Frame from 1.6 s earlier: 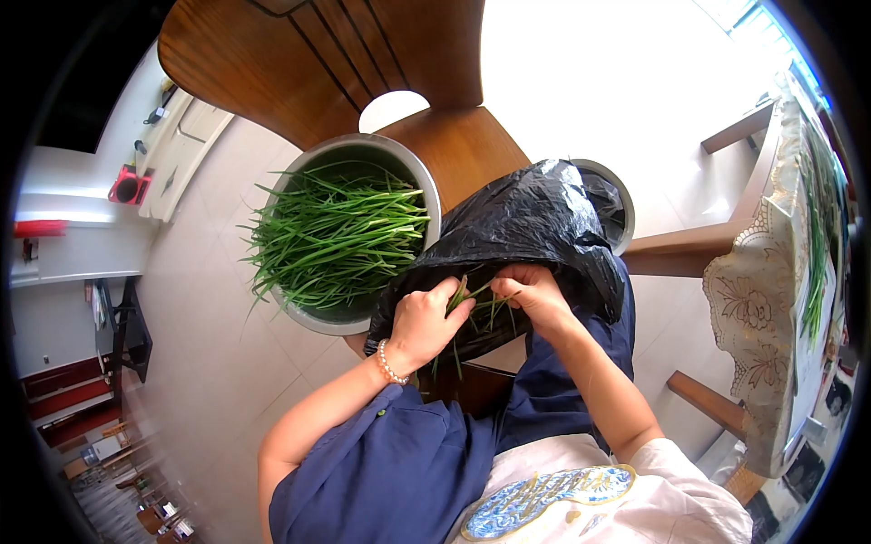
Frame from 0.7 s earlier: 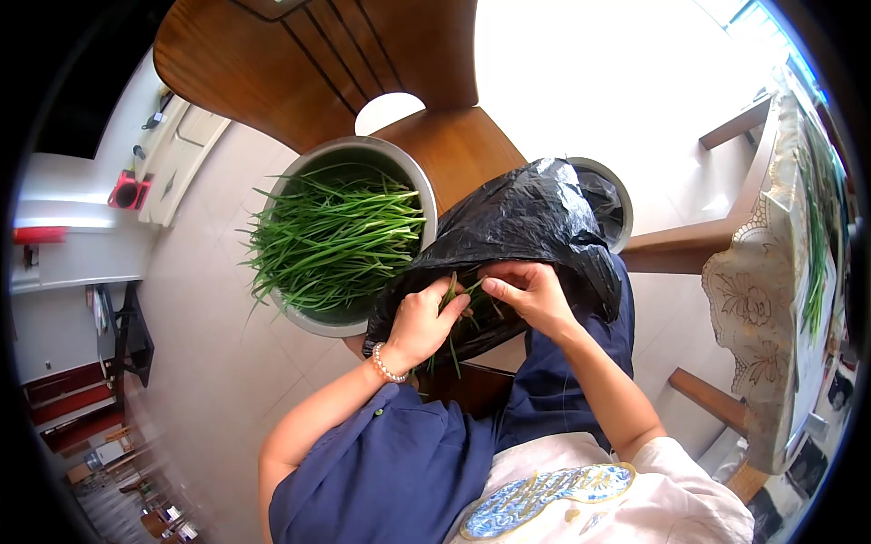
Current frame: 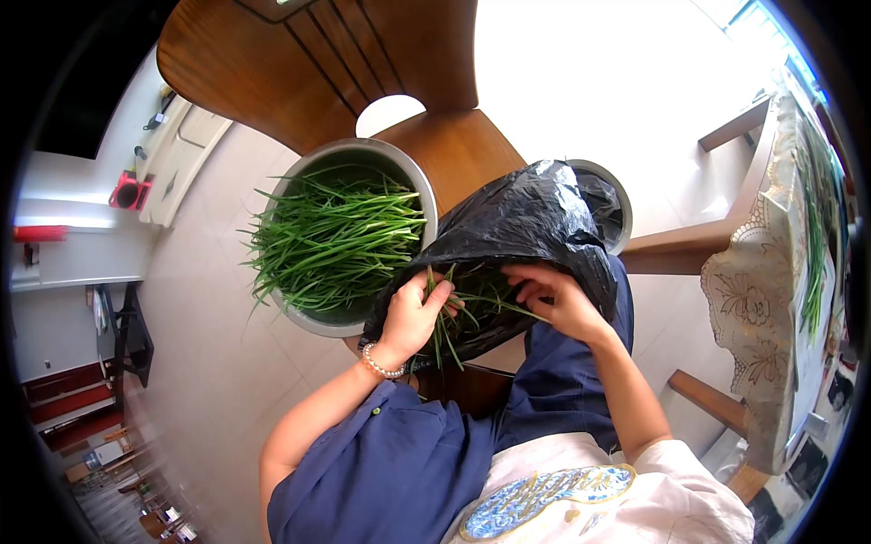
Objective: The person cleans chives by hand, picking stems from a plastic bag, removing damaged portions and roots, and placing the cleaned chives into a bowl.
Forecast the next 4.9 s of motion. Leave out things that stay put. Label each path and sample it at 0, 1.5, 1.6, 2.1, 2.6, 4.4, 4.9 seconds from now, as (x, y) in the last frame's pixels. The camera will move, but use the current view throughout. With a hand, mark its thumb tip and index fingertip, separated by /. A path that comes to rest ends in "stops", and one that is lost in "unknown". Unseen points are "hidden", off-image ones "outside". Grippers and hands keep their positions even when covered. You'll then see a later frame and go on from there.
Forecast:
bunch of green chives: (446, 307) (449, 328) (457, 324) (462, 316) (461, 320) hidden (448, 301)
left hand: (449, 284)/(451, 289) (469, 303)/(467, 307) (484, 296)/(483, 295) (497, 283)/(494, 301) (490, 275)/(492, 293) unknown
right hand: (535, 306)/(512, 274) (538, 282)/(530, 267) (535, 298)/(530, 275) (533, 301)/(534, 296) (533, 312)/(525, 302) (597, 353)/(625, 334) (596, 354)/(622, 334)

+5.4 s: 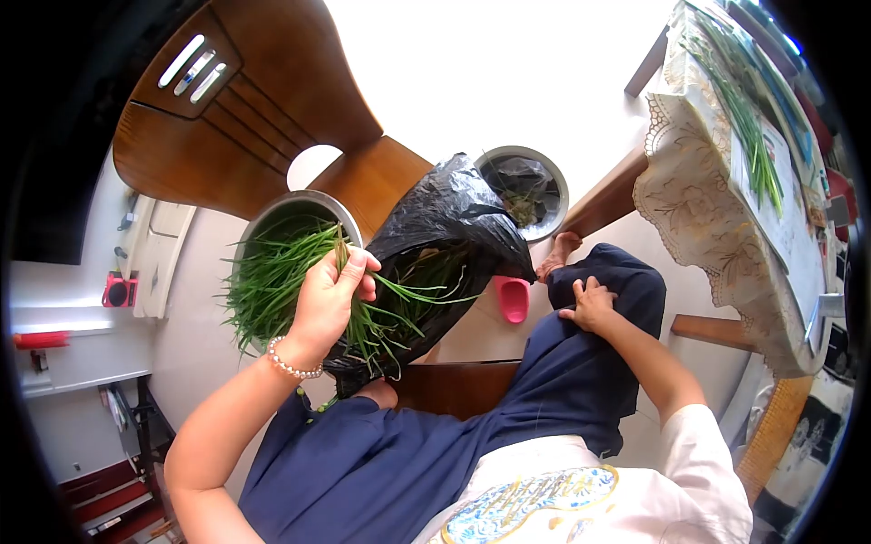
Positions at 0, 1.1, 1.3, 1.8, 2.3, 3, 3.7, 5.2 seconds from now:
bunch of green chives: hidden (340, 312) (340, 318) (336, 323) (344, 320) (331, 316) (318, 311) (316, 282)
right hand: (557, 315)/(578, 283) (443, 293)/(440, 289) (453, 283)/(455, 284) (424, 280)/(426, 273) (416, 296)/(418, 293) (439, 283)/(448, 283) (435, 262)/(429, 251) (415, 277)/(419, 273)

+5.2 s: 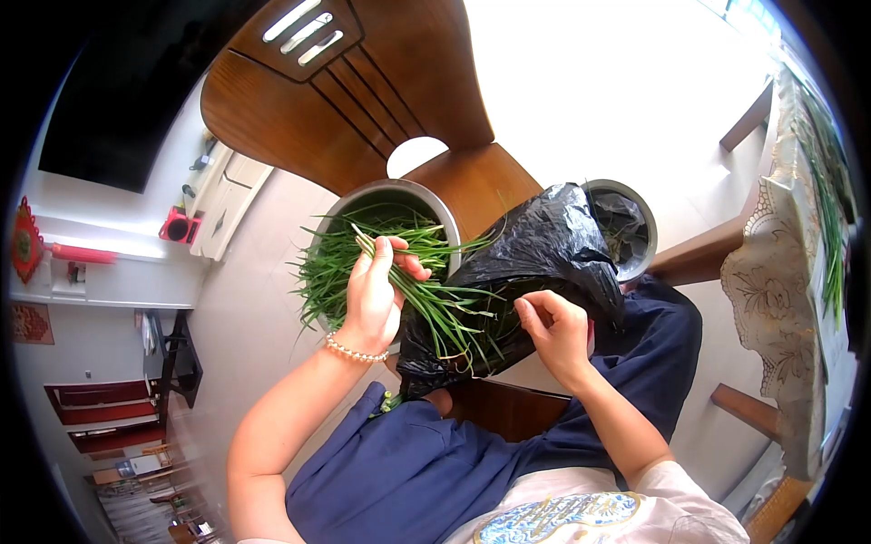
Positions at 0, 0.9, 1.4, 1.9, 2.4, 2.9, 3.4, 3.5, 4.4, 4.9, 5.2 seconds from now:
bunch of green chives: (419, 291) (427, 296) (428, 295) (421, 292) (427, 292) (413, 288) (407, 289) (404, 290) (439, 299) (452, 289) (428, 280)
left hand: (381, 238)/(401, 247) (392, 245)/(414, 254) (394, 243)/(417, 255) (381, 242)/(406, 252) (385, 241)/(410, 253) (362, 235)/(387, 245) (361, 234)/(383, 244) (357, 233)/(378, 244) (426, 249)/(446, 262) (436, 230)/(456, 245) (405, 223)/(424, 238)
right hand: (517, 307)/(521, 304) (490, 281)/(492, 282) (475, 314)/(476, 304) (507, 297)/(507, 296) (482, 329)/(486, 323) (513, 309)/(515, 307) (514, 297)/(513, 299) (529, 292)/(526, 295) (501, 305)/(503, 308) (518, 298)/(512, 303) (531, 295)/(529, 294)

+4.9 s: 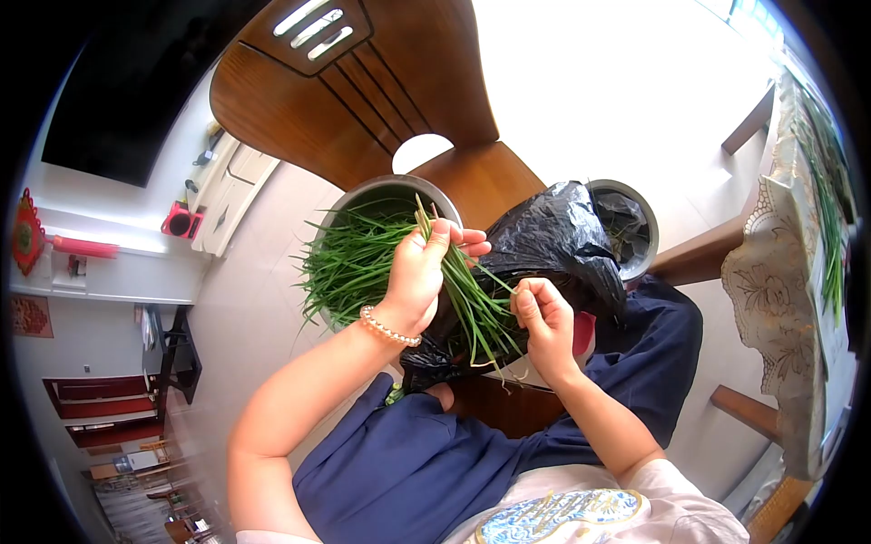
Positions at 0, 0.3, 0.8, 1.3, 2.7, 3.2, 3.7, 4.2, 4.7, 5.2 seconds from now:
bunch of green chives: (459, 279) (435, 270) (426, 269) (416, 264) (416, 257) (420, 261) (418, 257) (408, 254) (410, 249) (354, 269)
left hand: (444, 221)/(464, 236) (413, 213)/(432, 229) (397, 215)/(416, 228) (377, 210)/(397, 224) (371, 206)/(393, 214) (371, 210)/(394, 219) (370, 208)/(391, 216) (362, 205)/(384, 212) (361, 201)/(383, 207) (327, 190)/(340, 204)
right hand: (524, 289)/(518, 294) (536, 287)/(534, 287) (513, 304)/(513, 308) (525, 305)/(523, 308) (495, 318)/(501, 311) (502, 303)/(507, 303) (498, 322)/(499, 312) (510, 315)/(516, 311) (481, 332)/(489, 329) (513, 317)/(513, 311)

